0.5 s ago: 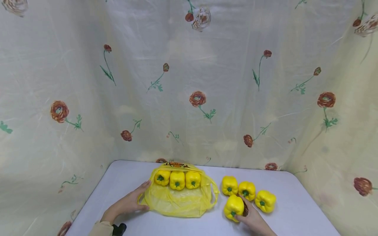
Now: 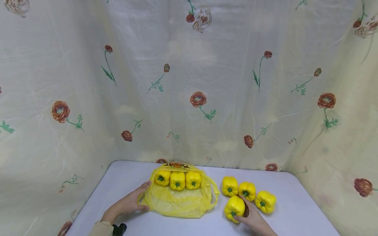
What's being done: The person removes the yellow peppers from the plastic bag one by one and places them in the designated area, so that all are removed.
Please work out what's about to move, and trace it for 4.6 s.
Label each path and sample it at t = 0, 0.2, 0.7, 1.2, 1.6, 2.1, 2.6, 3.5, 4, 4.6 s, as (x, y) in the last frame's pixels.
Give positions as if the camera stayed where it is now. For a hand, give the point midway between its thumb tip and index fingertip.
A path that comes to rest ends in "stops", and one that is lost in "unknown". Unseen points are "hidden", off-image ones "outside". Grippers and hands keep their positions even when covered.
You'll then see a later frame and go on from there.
right hand: (237, 200) (237, 198) (237, 196) (237, 194) (236, 189) (228, 184) (219, 181) (207, 173) (202, 171) (198, 169)

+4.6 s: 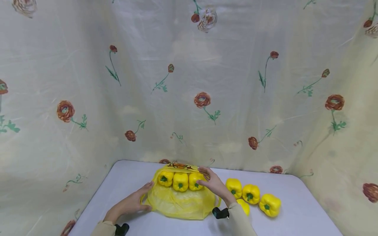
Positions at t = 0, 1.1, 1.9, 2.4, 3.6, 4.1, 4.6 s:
right hand: (201, 170) (200, 170) (197, 176) (198, 177) stops

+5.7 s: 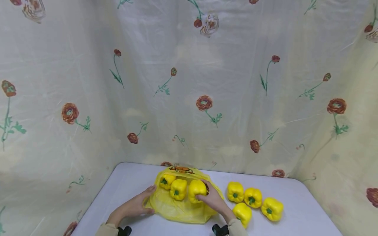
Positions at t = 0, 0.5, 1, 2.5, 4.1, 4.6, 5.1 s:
yellow bell pepper: (197, 191) (201, 192) (202, 192) (249, 181) (301, 211) (297, 216) (296, 217)
right hand: (201, 183) (204, 183) (205, 184) (250, 175) (304, 202) (300, 207) (298, 207)

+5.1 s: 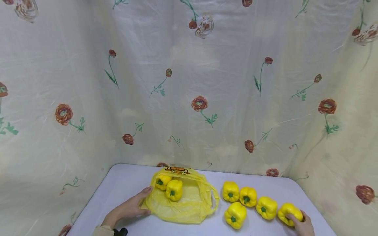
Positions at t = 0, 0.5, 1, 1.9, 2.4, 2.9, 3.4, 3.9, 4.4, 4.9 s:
right hand: (291, 205) (290, 206) (291, 205) (294, 202) (297, 195) (281, 183) (256, 176) (226, 175) (209, 179) (204, 180)

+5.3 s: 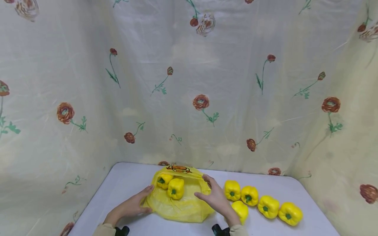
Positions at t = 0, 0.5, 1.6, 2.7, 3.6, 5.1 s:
right hand: (202, 178) (197, 176) (186, 176) (183, 180) (182, 181) (183, 185)

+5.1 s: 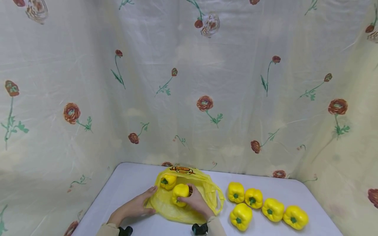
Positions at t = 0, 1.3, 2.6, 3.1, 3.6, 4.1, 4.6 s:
yellow bell pepper: (181, 195) (181, 190) (220, 196) (240, 204) (255, 211) (264, 216) (263, 220)
right hand: (186, 186) (186, 182) (221, 187) (240, 194) (254, 200) (262, 204) (262, 208)

